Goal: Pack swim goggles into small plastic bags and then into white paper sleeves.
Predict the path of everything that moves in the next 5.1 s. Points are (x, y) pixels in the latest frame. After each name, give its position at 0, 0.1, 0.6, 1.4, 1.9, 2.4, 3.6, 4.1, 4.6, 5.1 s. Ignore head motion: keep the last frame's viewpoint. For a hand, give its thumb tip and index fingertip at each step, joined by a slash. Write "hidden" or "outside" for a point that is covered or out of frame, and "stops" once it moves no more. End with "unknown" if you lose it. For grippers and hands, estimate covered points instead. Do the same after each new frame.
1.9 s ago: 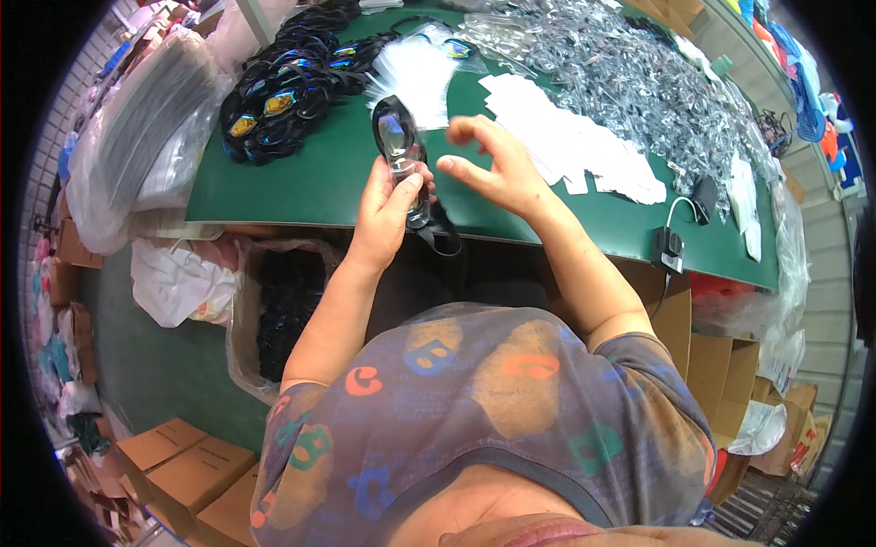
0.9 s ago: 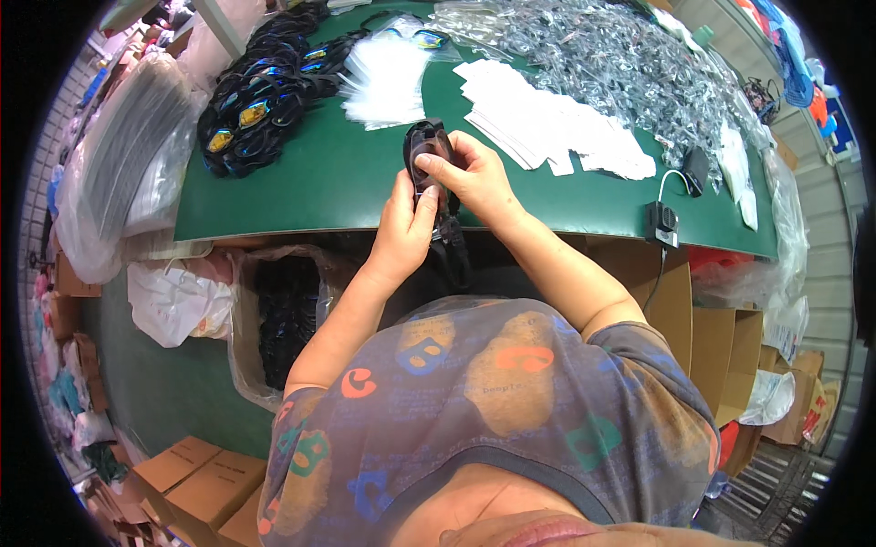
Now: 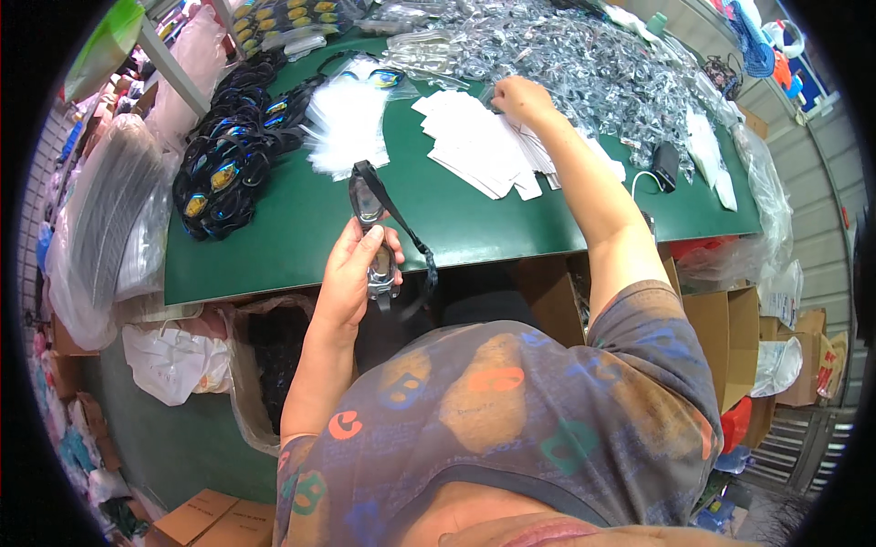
black swim goggles with mirrored lenses: (374, 232) (375, 231) (402, 224) (398, 234) (393, 229) (340, 231) (373, 299) (396, 318) (400, 279) (436, 242)
white paper slip: hidden hidden hidden (498, 141) (396, 225) (329, 223) hidden hidden hidden hidden
tiny clear accessory packet: (491, 93) (494, 90) (405, 234) (405, 258) hidden hidden hidden hidden hidden hidden
left hand: (380, 228)/(388, 220) (380, 224)/(389, 214) (407, 229)/(418, 218) (406, 246)/(408, 225) (385, 231)/(410, 218) (337, 237)/(349, 203) (358, 268)/(397, 268) (392, 290)/(417, 294) (407, 279)/(405, 258) (311, 146)/(320, 127)
right hand: (497, 103)/(501, 100) (500, 96)/(504, 92) (421, 240)/(422, 232) (496, 140)/(503, 143) (400, 227)/(410, 225) (401, 235)/(382, 246) (408, 253)/(380, 260) (429, 297)/(378, 277) (411, 315)/(403, 269) (425, 262)/(429, 252)

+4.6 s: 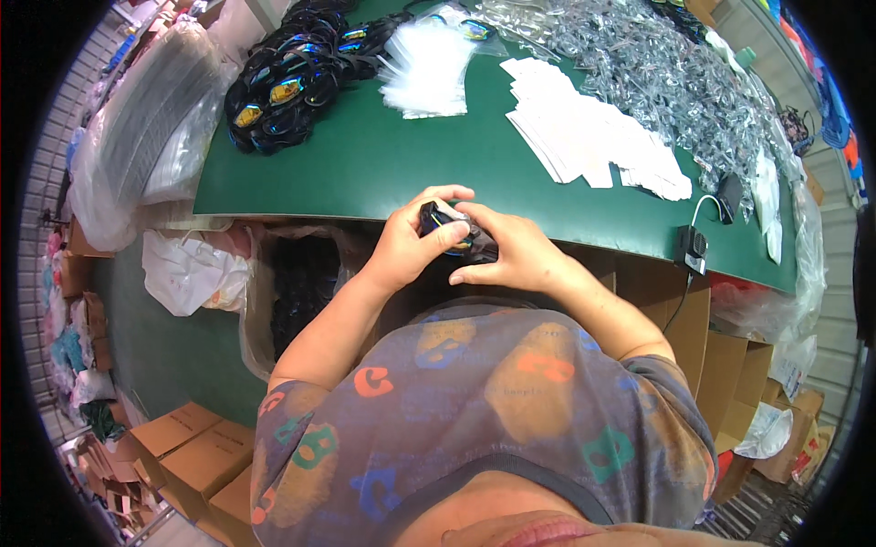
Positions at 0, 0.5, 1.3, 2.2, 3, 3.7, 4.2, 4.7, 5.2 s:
black swim goggles with mirrored lenses: (456, 232) (500, 204) (519, 203) (508, 172) (521, 188) (486, 207) (537, 171) (472, 200) (455, 206)
small clear plastic bag: hidden (419, 67) (420, 178) (459, 188) (452, 203) (422, 152) (439, 186) (430, 183) (411, 185)
left hand: (465, 235)/(467, 213) (387, 78)/(401, 61) (437, 180)/(432, 178) (466, 214)/(462, 212) (425, 175)/(426, 168) (466, 195)/(469, 186) (451, 209)/(449, 205) (437, 196)/(441, 193) (434, 199)/(434, 194)
right hand: (458, 273)/(461, 224) (485, 222)/(489, 213) (497, 221)/(493, 203) (476, 199)/(489, 175) (481, 212)/(489, 181) (483, 227)/(502, 209) (531, 176)/(499, 144) (481, 228)/(485, 201) (467, 227)/(476, 201)

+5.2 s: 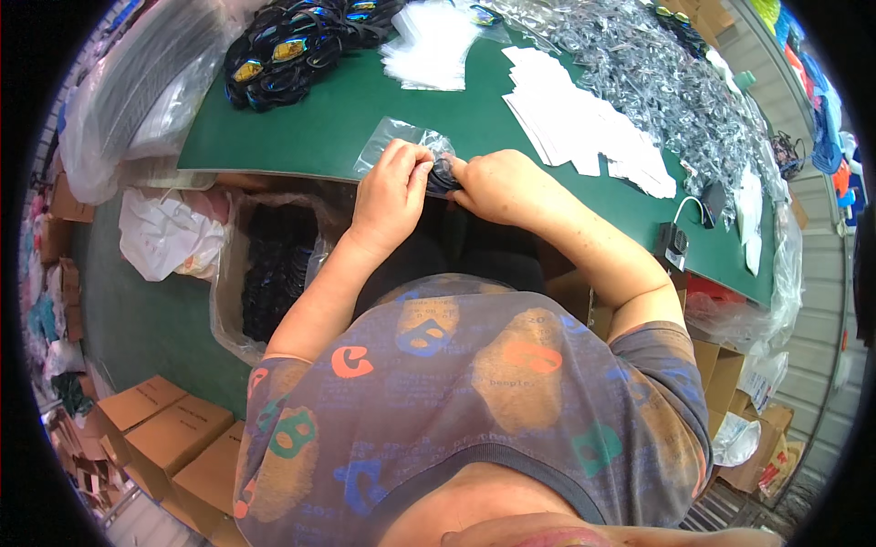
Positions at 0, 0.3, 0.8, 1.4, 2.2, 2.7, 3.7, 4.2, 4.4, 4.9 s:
black swim goggles with mirrored lenses: (443, 176) (457, 176) (469, 187) (451, 188) (439, 167) (446, 149) (450, 163) (417, 146) (411, 146) (409, 176)
small clear plastic bag: (404, 149) (406, 146) (436, 139) (425, 154) (423, 142) (441, 128) (444, 158) (415, 146) (411, 146) (409, 176)
left hand: (425, 165)/(425, 161) (440, 181)/(445, 172) (445, 190)/(452, 180) (454, 173)/(462, 160) (450, 169)/(463, 164) (422, 167)/(418, 161) (432, 182)/(432, 176) (430, 198)/(431, 193) (429, 203)/(423, 193) (410, 234)/(405, 231)
right hand: (454, 198)/(465, 174) (450, 194)/(454, 174) (474, 196)/(451, 178) (450, 220)/(438, 195) (456, 224)/(462, 147) (454, 203)/(462, 150) (477, 199)/(479, 162) (445, 170)/(451, 166) (437, 170)/(444, 173) (453, 219)/(450, 202)

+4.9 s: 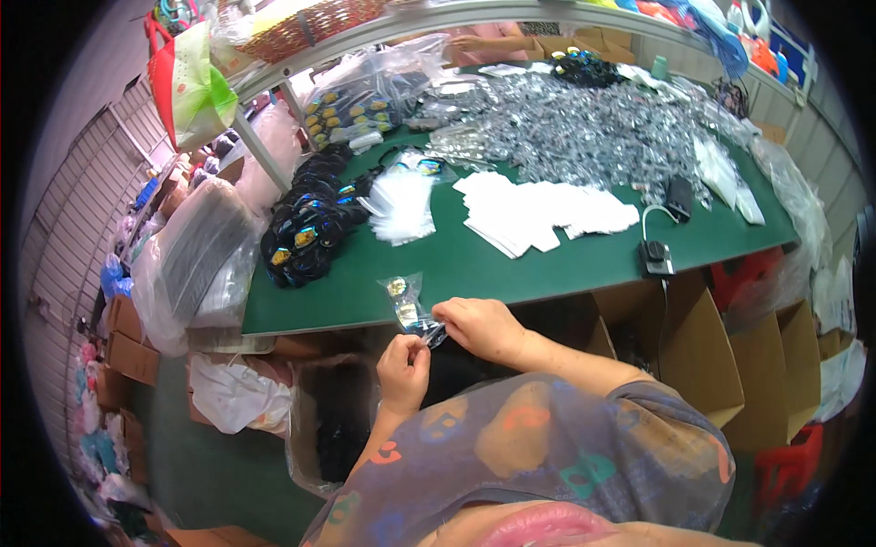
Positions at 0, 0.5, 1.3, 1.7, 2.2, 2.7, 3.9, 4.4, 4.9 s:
black swim goggles with mirrored lenses: (408, 306) (455, 354) (487, 368) (488, 368) (492, 364) (498, 369) (485, 368) stops
small clear plastic bag: (408, 306) (466, 342) (488, 366) (488, 366) (491, 363) (497, 368) (486, 369) stops
left hand: (426, 348)/(419, 346) (445, 399)/(441, 398) (490, 372)/(477, 357) (490, 371)/(483, 350) (495, 372)/(484, 351) (491, 372)/(490, 356) (467, 376)/(460, 375) (473, 378)/(468, 374) (477, 384)/(472, 374)
right hand: (449, 326)/(441, 314) (467, 399)/(459, 395) (501, 365)/(493, 359) (498, 364)/(489, 357) (505, 359)/(496, 349) (510, 360)/(503, 352) (508, 372)/(512, 369) (506, 368)/(510, 364) (513, 374)/(508, 361)

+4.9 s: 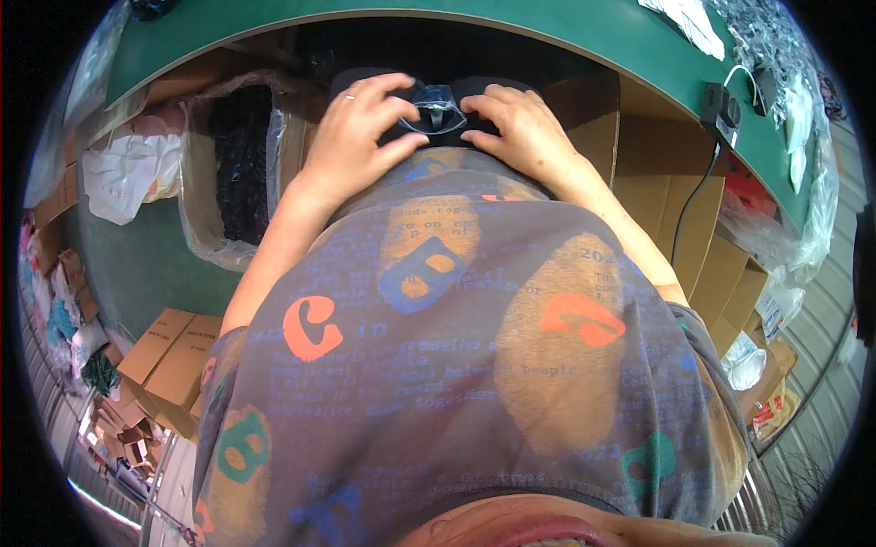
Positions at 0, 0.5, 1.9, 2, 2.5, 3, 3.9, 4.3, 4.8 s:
black swim goggles with mirrored lenses: (435, 108) (441, 110) (462, 98) (463, 102) (459, 110) (460, 111) (460, 114) stops
small clear plastic bag: (435, 111) (441, 111) (448, 82) (454, 89) (460, 98) (459, 99) (458, 100) (460, 106) (458, 108)
left hand: (413, 133)/(408, 116) (434, 136)/(432, 121) (457, 110)/(454, 63) (457, 93)/(456, 63) (460, 78)/(466, 71) (462, 81)/(466, 61) (472, 101)/(466, 79) (463, 96)/(469, 87) (455, 94)/(458, 90)
right hand: (471, 130)/(470, 109) (465, 128)/(461, 109) (477, 68)/(479, 62) (485, 73)/(487, 66) (493, 87)/(496, 73) (487, 80)/(491, 74) (485, 79)/(485, 71) (480, 87)/(478, 76) (475, 99)/(476, 81)

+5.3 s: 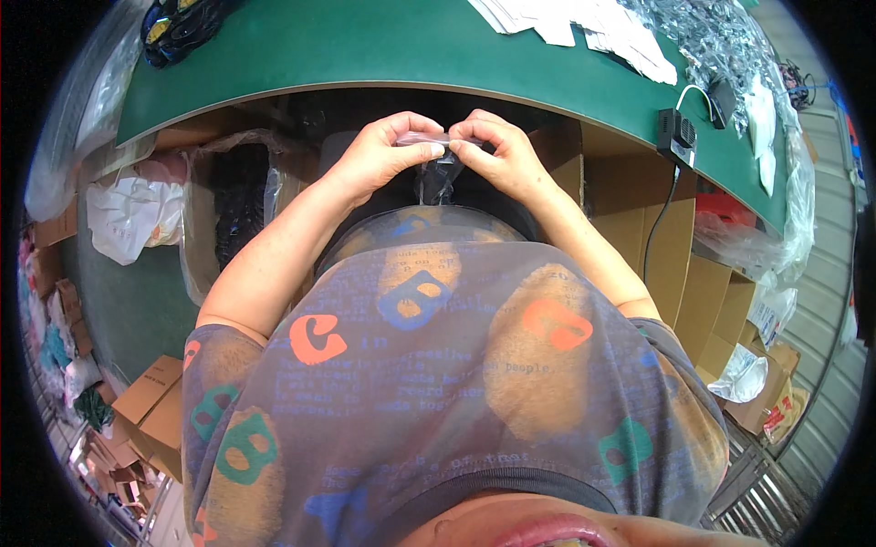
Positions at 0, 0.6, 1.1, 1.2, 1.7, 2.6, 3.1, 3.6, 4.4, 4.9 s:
left hand: (439, 149)/(440, 134) (440, 153)/(435, 138) (411, 168)/(417, 155) (404, 171)/(412, 150) (429, 182)/(437, 144) (445, 159)/(444, 153) (448, 161)/(443, 144) (453, 161)/(446, 148) (435, 173)/(437, 148) (416, 163)/(415, 155)
right hand: (455, 149)/(455, 142) (450, 150)/(446, 142) (446, 163)/(440, 154) (448, 164)/(441, 154) (449, 162)/(443, 153) (450, 150)/(448, 140) (448, 151)/(447, 143) (447, 149)/(449, 146) (452, 159)/(450, 154) (442, 161)/(440, 154)

